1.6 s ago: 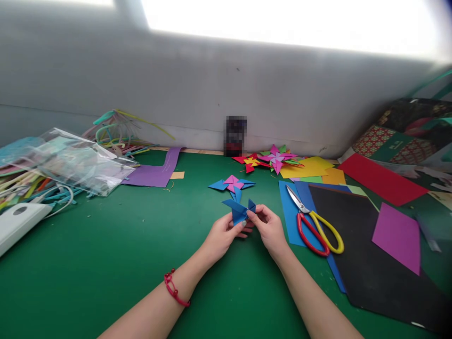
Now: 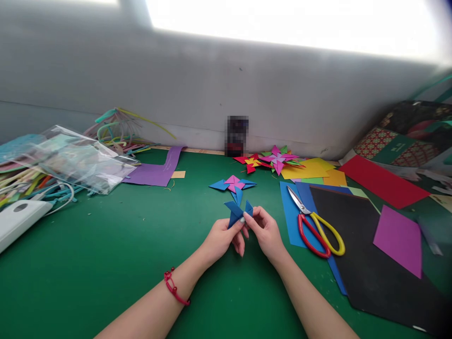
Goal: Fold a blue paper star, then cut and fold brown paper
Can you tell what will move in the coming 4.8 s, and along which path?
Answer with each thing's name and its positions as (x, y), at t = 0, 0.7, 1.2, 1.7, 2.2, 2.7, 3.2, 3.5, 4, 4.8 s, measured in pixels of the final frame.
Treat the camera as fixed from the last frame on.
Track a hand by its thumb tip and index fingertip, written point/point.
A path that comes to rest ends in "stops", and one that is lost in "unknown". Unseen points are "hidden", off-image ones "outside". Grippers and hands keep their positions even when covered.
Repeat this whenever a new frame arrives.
left hand: (245, 217)/(248, 235) (248, 222)/(253, 239) (247, 221)/(258, 238) (247, 222)/(259, 240) (253, 232)/(260, 239) (247, 222)/(257, 241) (245, 219)/(249, 238) (247, 225)/(250, 241) (246, 225)/(245, 244) (246, 225)/(245, 241)
right hand: (247, 216)/(250, 222) (249, 214)/(252, 220) (249, 215)/(253, 220) (250, 214)/(253, 219) (250, 215)/(254, 220) (249, 214)/(253, 220) (247, 215)/(251, 224) (248, 216)/(252, 227) (246, 218)/(249, 231) (247, 215)/(248, 234)

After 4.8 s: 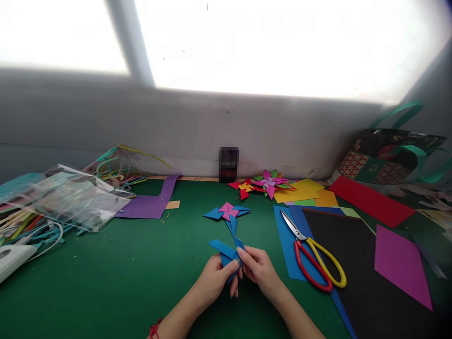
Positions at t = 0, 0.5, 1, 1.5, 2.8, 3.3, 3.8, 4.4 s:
folded blue paper piece: (228, 252) (227, 252) (228, 253) (232, 249) (237, 244) (234, 244) (240, 258) (242, 266)
left hand: (240, 259)/(240, 278) (240, 255)/(241, 274) (242, 261)/(241, 274) (243, 259)/(242, 274) (241, 257)/(250, 282) (241, 255)/(248, 279) (236, 250)/(240, 267) (236, 251)/(241, 260)
right hand: (240, 248)/(243, 269) (240, 247)/(244, 266) (240, 247)/(246, 268) (243, 244)/(246, 267) (245, 242)/(248, 260) (243, 245)/(248, 262) (242, 250)/(237, 242) (241, 250)/(235, 245)

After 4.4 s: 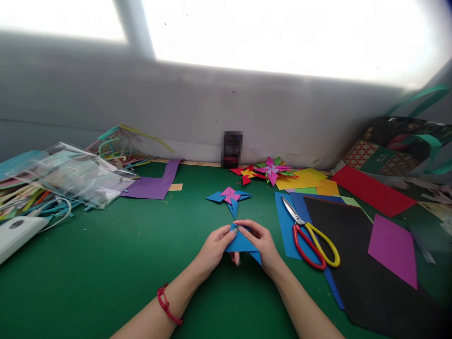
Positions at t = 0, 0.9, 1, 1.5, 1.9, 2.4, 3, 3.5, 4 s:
folded blue paper piece: (242, 243) (236, 234) (238, 235) (238, 234) (238, 233) (237, 232) (238, 230) (237, 225) (240, 224)
right hand: (242, 229)/(236, 225) (241, 247)/(241, 235) (242, 246)/(241, 236) (242, 241)/(243, 239) (245, 236)/(246, 234) (243, 237)/(243, 235) (242, 238)/(241, 229) (241, 231)/(249, 232) (242, 229)/(248, 230)

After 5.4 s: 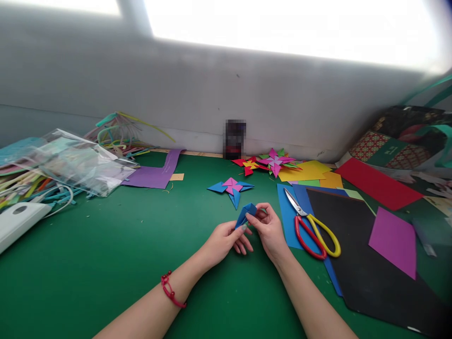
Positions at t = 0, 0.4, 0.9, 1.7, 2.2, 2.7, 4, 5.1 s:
right hand: (249, 217)/(256, 210) (248, 217)/(256, 210) (253, 212)/(259, 206) (251, 213)/(255, 207) (251, 213)/(255, 206) (246, 217)/(250, 211) (249, 215)/(251, 209) (244, 219)/(246, 214)

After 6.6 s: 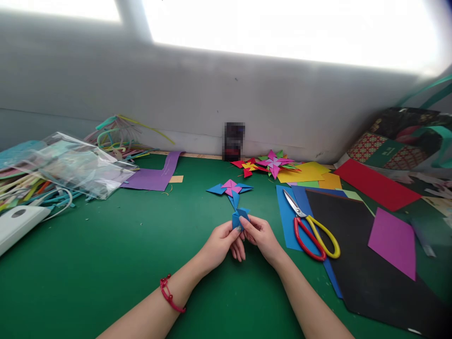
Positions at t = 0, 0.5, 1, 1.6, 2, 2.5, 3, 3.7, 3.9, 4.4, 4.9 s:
left hand: (243, 226)/(243, 236) (244, 229)/(243, 239) (243, 229)/(243, 240) (247, 231)/(249, 239) (243, 225)/(244, 240) (240, 223)/(249, 243) (240, 223)/(250, 243) (242, 224)/(243, 240) (243, 226)/(244, 243) (236, 219)/(246, 245) (243, 225)/(249, 249)
right hand: (242, 220)/(244, 233) (243, 220)/(248, 240) (244, 220)/(249, 240) (249, 216)/(254, 236) (247, 216)/(252, 236) (248, 216)/(253, 235) (248, 216)/(254, 236) (244, 219)/(250, 237) (244, 219)/(251, 238) (246, 218)/(254, 237) (249, 215)/(255, 237)

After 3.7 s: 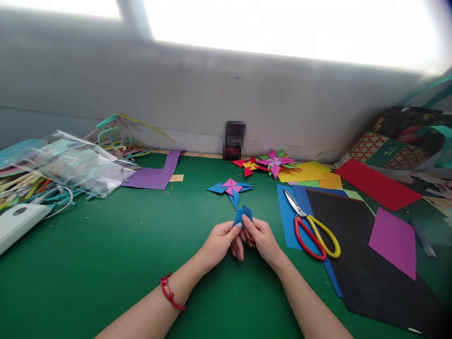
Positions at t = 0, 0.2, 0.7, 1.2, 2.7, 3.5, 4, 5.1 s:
left hand: (243, 223)/(244, 239) (244, 225)/(244, 242) (236, 218)/(247, 244) (244, 224)/(249, 248) (244, 224)/(243, 233) (244, 226)/(249, 236) (246, 227)/(247, 237) (245, 225)/(247, 240)

